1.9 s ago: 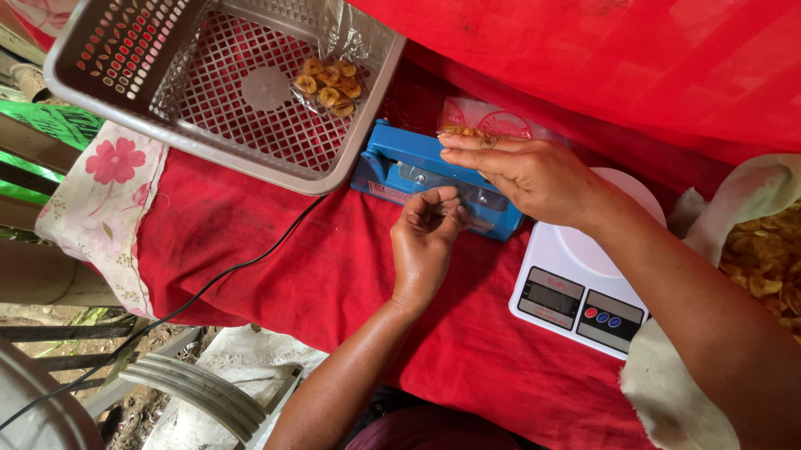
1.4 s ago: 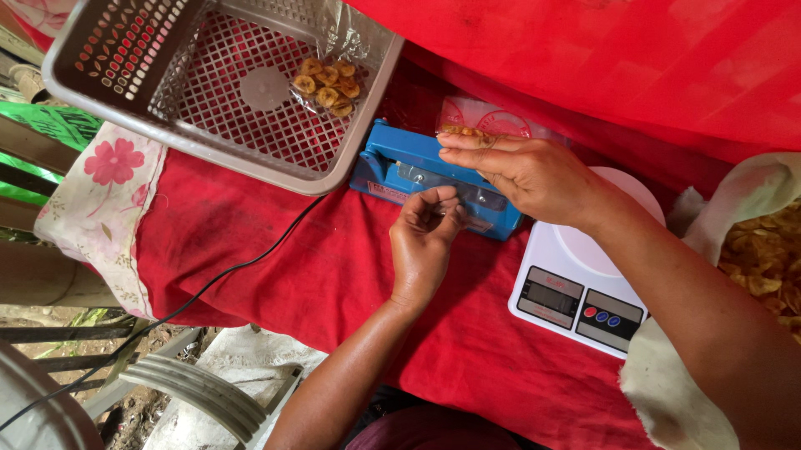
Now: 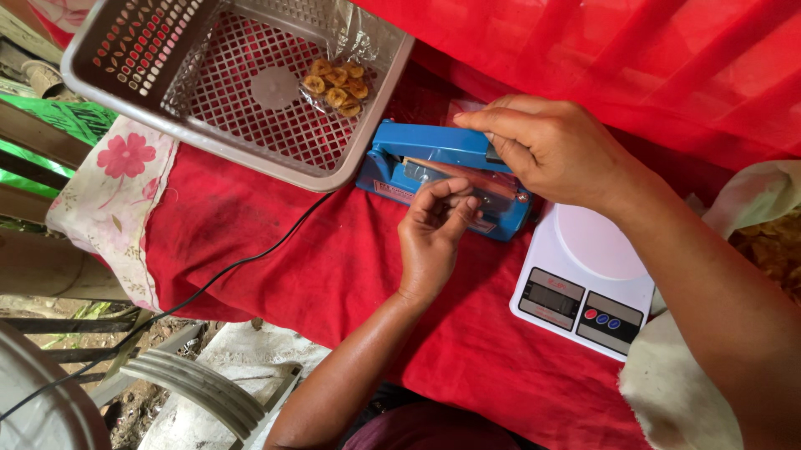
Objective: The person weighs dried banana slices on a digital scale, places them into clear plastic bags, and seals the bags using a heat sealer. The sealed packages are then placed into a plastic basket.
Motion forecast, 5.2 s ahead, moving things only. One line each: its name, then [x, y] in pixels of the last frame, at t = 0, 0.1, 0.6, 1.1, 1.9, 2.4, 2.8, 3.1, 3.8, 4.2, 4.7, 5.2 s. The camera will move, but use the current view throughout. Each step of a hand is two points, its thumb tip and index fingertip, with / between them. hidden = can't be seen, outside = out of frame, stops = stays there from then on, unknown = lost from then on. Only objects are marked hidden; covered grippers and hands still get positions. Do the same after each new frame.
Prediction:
clear bag filled with banana chips: [473, 179] [473, 178] [480, 165] [481, 119] [471, 118] [483, 112] [480, 171] [473, 172] [465, 195] [465, 196] [465, 136] [464, 137]
left hand: [470, 201]/[465, 184] [471, 202]/[465, 183] [471, 201]/[465, 183] [466, 203]/[461, 190] [461, 205]/[450, 197] [461, 204]/[455, 198] [462, 203]/[454, 192] stops
right hand: [491, 137]/[460, 118] [487, 135]/[458, 117] [494, 154]/[488, 154] [515, 120]/[511, 105] [513, 127]/[515, 103] [531, 134]/[536, 94] [507, 144]/[517, 148] [559, 63]/[547, 47] [480, 170]/[455, 146] [481, 172]/[457, 149] stops

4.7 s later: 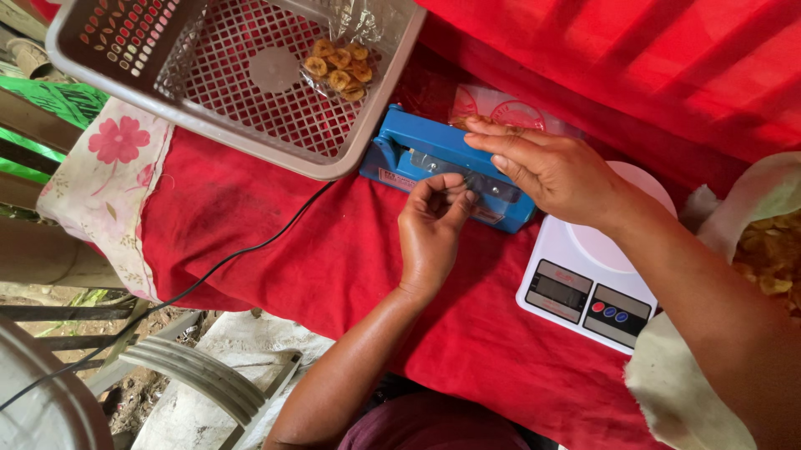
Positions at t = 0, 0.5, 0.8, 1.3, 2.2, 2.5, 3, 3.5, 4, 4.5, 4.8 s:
blue heat sealer with black-handled lever: [451, 146] [452, 147] [451, 146] [452, 146] [452, 147] [453, 146] [456, 137] [466, 129] stops
clear bag filled with banana chips: [476, 122] [474, 123] [474, 122] [473, 123] [473, 123] [474, 123] [479, 176] [486, 164] [657, 92] [683, 163] [651, 171]
left hand: [468, 193]/[459, 182] [467, 195]/[460, 182] [468, 194]/[461, 182] [468, 194]/[461, 182] [468, 195]/[461, 182] [467, 194]/[460, 182] [466, 194]/[460, 182] [468, 185]/[470, 170] [579, 243]/[569, 196] [659, 204]/[655, 160] [636, 194]/[624, 183]
right hand: [495, 165]/[470, 141] [494, 166]/[471, 138] [495, 166]/[472, 139] [495, 166]/[470, 138] [496, 166]/[470, 139] [495, 165]/[470, 138] [506, 151]/[481, 120] [506, 193]/[503, 170] [757, 33]/[749, 48] [717, 222]/[695, 137] [626, 221]/[622, 184]

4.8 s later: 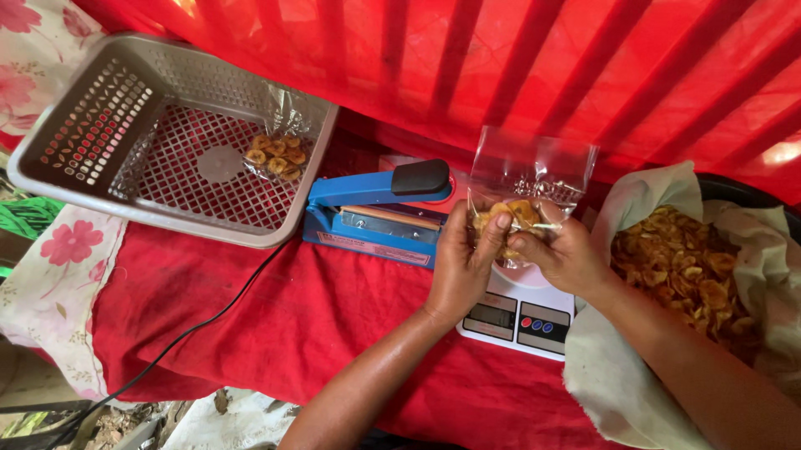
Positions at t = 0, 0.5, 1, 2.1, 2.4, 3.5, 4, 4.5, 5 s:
clear bag filled with banana chips: [522, 200] [517, 203] [428, 71] [238, 195] stops
clear plastic bag: hidden hidden hidden hidden hidden [459, 196] [489, 172] [523, 218] [539, 246]
left hand: [505, 217]/[499, 211] [497, 214]/[491, 212] [499, 220]/[498, 221] [509, 237]/[509, 237] [515, 244]/[513, 242] [519, 253]/[514, 250] [516, 253]/[518, 246] [521, 243]/[516, 212] [529, 246]/[527, 252]
right hand: [515, 240]/[507, 213] [528, 233]/[511, 207] [454, 53]/[449, 44] [443, 188]/[443, 184] [431, 205]/[418, 177] [472, 193]/[469, 185] [492, 158]/[499, 153] [572, 178]/[562, 191] [558, 198]/[545, 173]

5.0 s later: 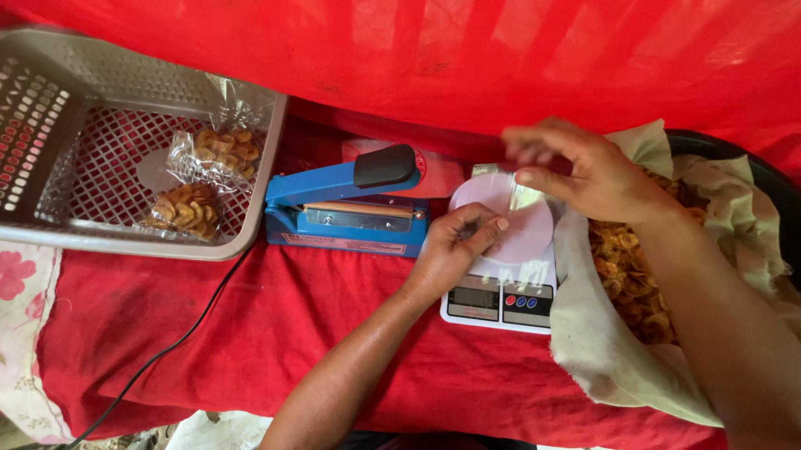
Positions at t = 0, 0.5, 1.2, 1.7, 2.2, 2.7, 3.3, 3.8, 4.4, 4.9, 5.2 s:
clear plastic bag: [513, 225] [508, 223] [509, 223] [524, 204] [539, 183] [531, 201] [533, 206] [531, 205] [535, 185] stops
dried banana slice: hidden hidden hidden hidden hidden hidden [602, 158] [561, 180] [520, 201] stops
left hand: [504, 227]/[502, 232] [496, 193]/[489, 212] [497, 194]/[502, 198] [526, 222]/[518, 206] [531, 233]/[517, 215] [529, 218]/[524, 203] [527, 224]/[524, 204] [527, 222]/[522, 202] [527, 215]/[530, 185] [518, 214]/[518, 186] [519, 216]/[519, 188]
right hand: [528, 174]/[513, 149] [506, 168]/[518, 181] [526, 206]/[528, 178] [550, 179]/[557, 175] [577, 169]/[582, 164] [620, 221]/[638, 207] [628, 158]/[622, 151] [572, 187]/[576, 175] [624, 141]/[616, 140] [623, 188]/[625, 184] [683, 116]/[678, 112]

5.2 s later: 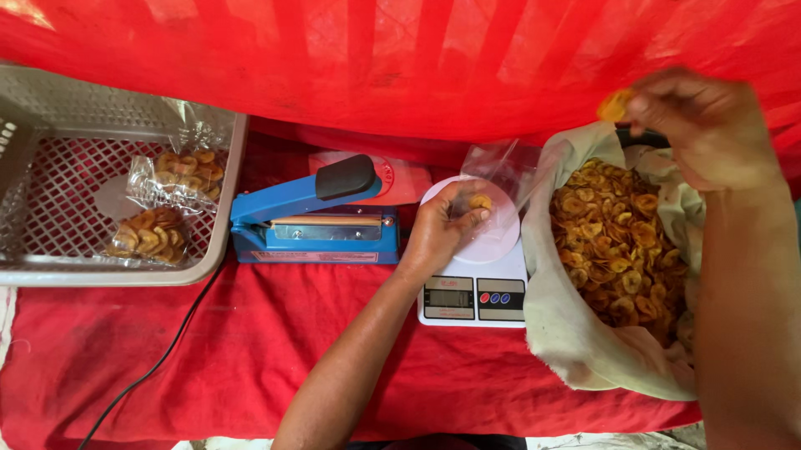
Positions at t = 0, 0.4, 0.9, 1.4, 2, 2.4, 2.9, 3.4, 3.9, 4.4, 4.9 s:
clear plastic bag: [494, 184] [499, 190] [501, 168] [496, 180] [496, 178] [492, 178] [500, 188] stops
dried banana slice: [615, 106] [502, 189] hidden hidden hidden hidden hidden hidden hidden hidden hidden
dried banana slice: hidden hidden hidden hidden hidden [612, 150] [530, 151] [557, 123] [559, 145] [550, 171] [540, 157]
left hand: [485, 216]/[483, 189] [490, 219]/[488, 189] [474, 205]/[473, 178] [490, 218]/[491, 207] [483, 207]/[488, 196] [486, 205]/[493, 201] [489, 214]/[492, 211] [484, 206]/[494, 197] [485, 209]/[483, 200] stops
right hand: [623, 111]/[618, 108] [539, 176]/[528, 165] [550, 173]/[546, 161] [600, 147]/[580, 114] [576, 198]/[574, 182] [607, 158]/[604, 154] [537, 153]/[536, 136] [566, 125]/[566, 114] [572, 146]/[572, 133] [553, 170]/[555, 160] [545, 156]/[554, 146]

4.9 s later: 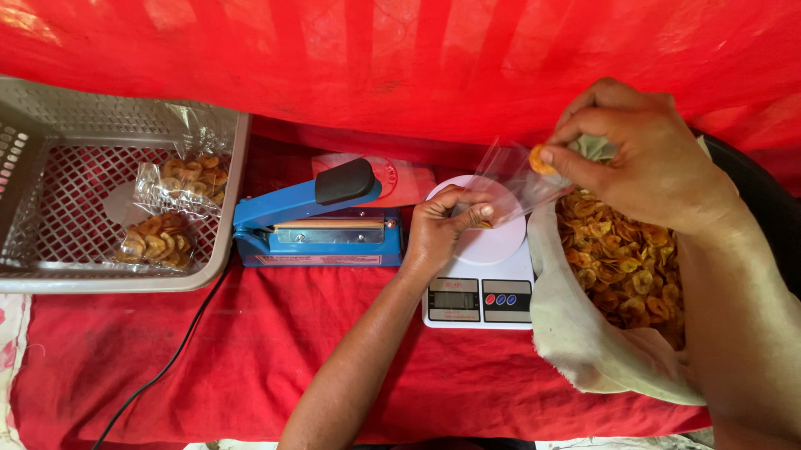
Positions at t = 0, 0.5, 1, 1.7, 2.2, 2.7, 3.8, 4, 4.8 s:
dried banana slice: [542, 159] [563, 135] [538, 178] [536, 240] hidden hidden hidden hidden hidden
left hand: [488, 210]/[489, 200] [484, 208]/[483, 200] [486, 210]/[486, 201] [497, 220]/[509, 200] [483, 212]/[485, 206] [486, 212]/[485, 207] [490, 214]/[489, 208] [491, 213]/[489, 209] [495, 219]/[493, 217]
right hand: [547, 158]/[557, 147] [574, 130]/[581, 126] [540, 181]/[550, 173] [556, 146]/[554, 133] [603, 141]/[607, 134] [612, 206]/[607, 173] [624, 208]/[610, 194] [650, 202]/[615, 195] [551, 180]/[546, 165]

